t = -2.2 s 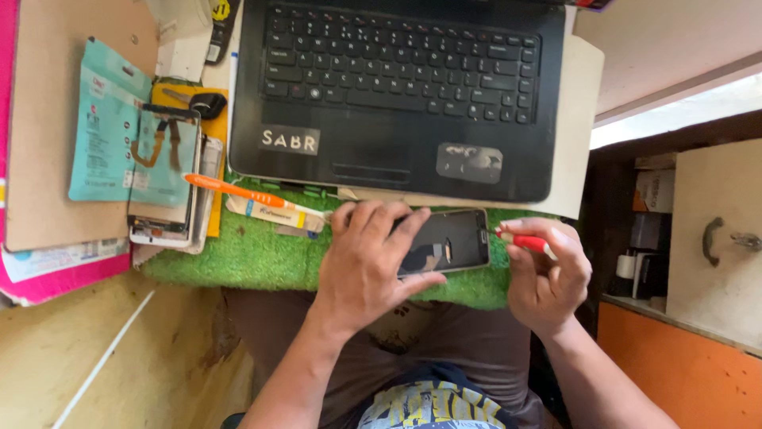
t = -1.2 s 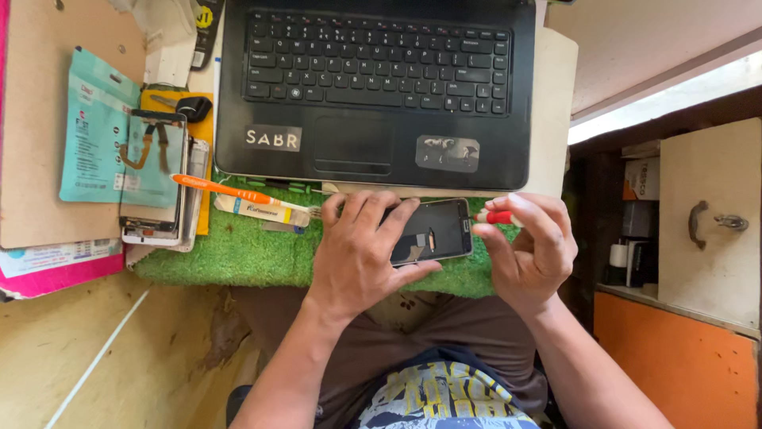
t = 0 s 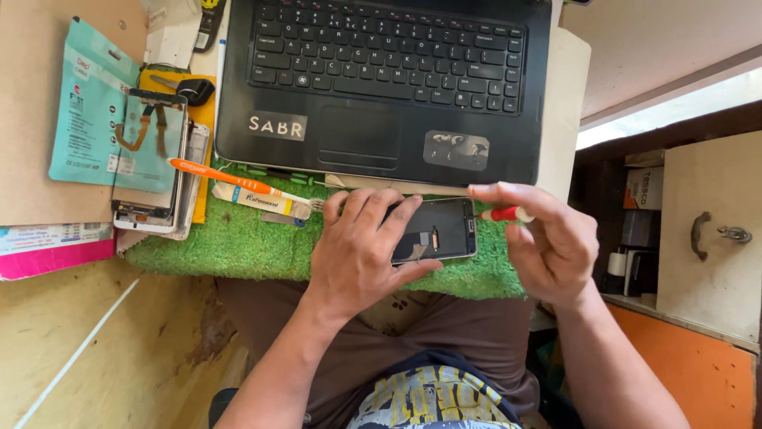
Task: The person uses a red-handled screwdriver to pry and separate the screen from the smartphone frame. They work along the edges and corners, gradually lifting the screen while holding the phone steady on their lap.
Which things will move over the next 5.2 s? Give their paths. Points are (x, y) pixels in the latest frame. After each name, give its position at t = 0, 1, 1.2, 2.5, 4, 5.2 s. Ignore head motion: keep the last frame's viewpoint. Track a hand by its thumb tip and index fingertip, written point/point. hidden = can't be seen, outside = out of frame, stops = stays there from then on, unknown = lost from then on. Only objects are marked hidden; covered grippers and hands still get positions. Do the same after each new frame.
red and white screwdriver: (500, 214) (503, 214) (504, 211) (532, 197) (489, 200) (495, 204)
left hand: (440, 267)/(413, 195) (439, 268)/(415, 195) (440, 267)/(415, 194) (439, 239)/(444, 221) (464, 245)/(456, 203) (460, 245)/(461, 208)
right hand: (511, 224)/(507, 194) (488, 212)/(517, 174) (506, 222)/(514, 183) (524, 196)/(550, 161) (476, 193)/(484, 162) (488, 207)/(501, 179)

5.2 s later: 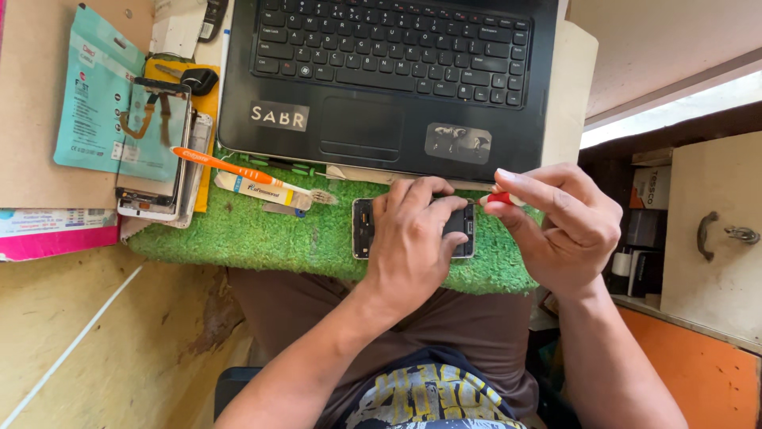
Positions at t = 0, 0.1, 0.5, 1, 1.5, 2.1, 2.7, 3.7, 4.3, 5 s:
red and white screwdriver: (497, 199) (495, 200) (503, 202) (508, 198) (509, 192) (523, 189) (522, 195) (489, 186) (473, 196) (482, 195)
opened black smartphone: (413, 229) (414, 229) (413, 229) (413, 230) (414, 230) (413, 229) (412, 229) (421, 227) (423, 228) (434, 230)
left hand: (461, 240)/(463, 202) (462, 238)/(463, 203) (465, 240)/(462, 204) (465, 240)/(462, 204) (464, 239)/(462, 203) (466, 239)/(461, 205) (460, 237)/(460, 199) (388, 262)/(385, 196) (390, 262)/(390, 198) (409, 270)/(404, 197)
right hand: (489, 201)/(503, 173) (494, 198)/(497, 176) (496, 206)/(509, 173) (505, 195)/(529, 160) (518, 199)/(529, 164) (515, 188)/(541, 160) (513, 193)/(539, 162) (478, 186)/(503, 160) (479, 196)/(472, 175) (468, 186)/(484, 157)

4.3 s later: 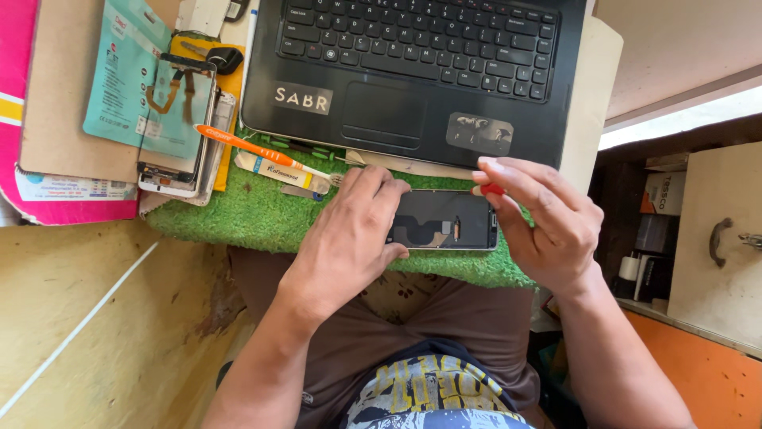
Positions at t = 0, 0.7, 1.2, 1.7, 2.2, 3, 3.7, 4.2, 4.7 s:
red and white screwdriver: (491, 188) (499, 188) (497, 188) (498, 189) (503, 189) (509, 180) (497, 179) (486, 184) (484, 185)
opened black smartphone: (436, 219) (447, 222) (447, 221) (446, 221) (447, 221) (447, 221) (452, 222) stops
left hand: (401, 253)/(405, 188) (420, 261)/(420, 188) (433, 263)/(430, 184) (433, 264)/(432, 183) (434, 263)/(431, 184) (438, 263)/(432, 184) (443, 263)/(438, 186) stops
right hand: (495, 189)/(491, 167) (486, 179)/(504, 149) (502, 188)/(505, 165) (506, 203)/(502, 165) (488, 191)/(504, 154) (495, 177)/(513, 146) (499, 176)/(516, 143) (487, 180)/(488, 153) (471, 192)/(486, 159)

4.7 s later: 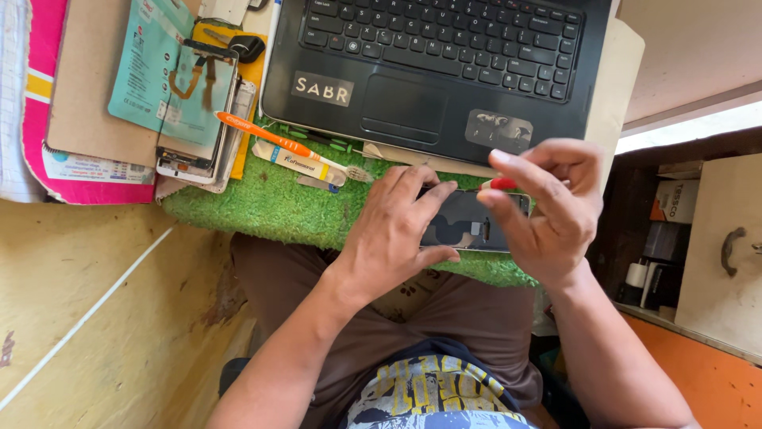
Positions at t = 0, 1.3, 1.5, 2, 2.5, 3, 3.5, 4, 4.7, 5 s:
red and white screwdriver: (499, 184) (487, 187) (495, 182) (485, 184) (478, 181) (498, 184) (503, 190) (507, 179) (518, 186) (512, 211)
left hand: (453, 262)/(454, 184) (453, 259)/(446, 162) (423, 260)/(436, 159) (418, 259)/(432, 160) (412, 257)/(425, 180) (417, 258)/(430, 191) (423, 259)/(429, 192) (435, 257)/(433, 189) (433, 258)/(434, 189) (435, 247)/(431, 177)
right hand: (485, 190)/(503, 157) (474, 199)/(489, 162) (495, 184)/(501, 153) (498, 188)/(488, 165) (477, 187)/(467, 158) (484, 190)/(498, 149) (485, 183)/(504, 152) (509, 184)/(519, 145) (513, 183)/(527, 147) (503, 209)/(514, 177)

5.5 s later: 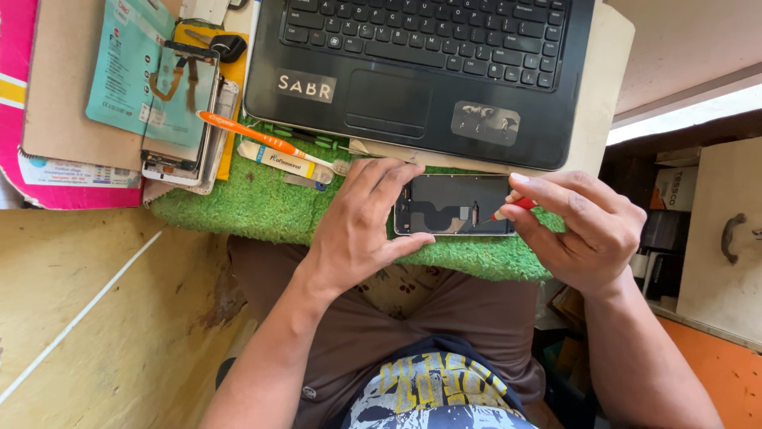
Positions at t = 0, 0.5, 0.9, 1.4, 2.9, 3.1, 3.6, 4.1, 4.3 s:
red and white screwdriver: (516, 207) (516, 211) (516, 211) (516, 213) (502, 227) (504, 225) (510, 228) (503, 222) (508, 222)
right hand: (504, 202)/(517, 176) (504, 207)/(522, 181) (505, 206)/(523, 180) (504, 207)/(523, 185) (512, 246)/(502, 217) (497, 227)/(501, 200) (519, 234)/(510, 214) (525, 233)/(509, 220) (498, 234)/(499, 214)

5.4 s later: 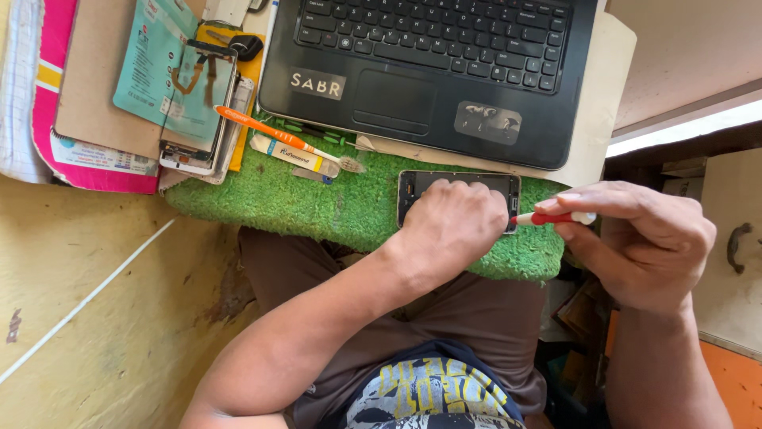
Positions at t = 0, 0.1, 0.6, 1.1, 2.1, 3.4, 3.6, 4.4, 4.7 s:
red and white screwdriver: (543, 218) (549, 214) (572, 206) (572, 199) (586, 166) (579, 169) stops
left hand: (487, 216)/(479, 216) (484, 217)/(479, 214) (459, 148)/(459, 143) (430, 127)/(426, 127) (513, 183)/(506, 184) (503, 179)/(497, 180) (501, 182)/(495, 182) (471, 142)/(465, 144) (430, 115)/(426, 117)
right hand: (558, 219)/(567, 190) (564, 218)/(572, 190) (586, 200)/(601, 181) (590, 194)/(604, 170) (592, 160)/(610, 133) (586, 162)/(602, 136) stops

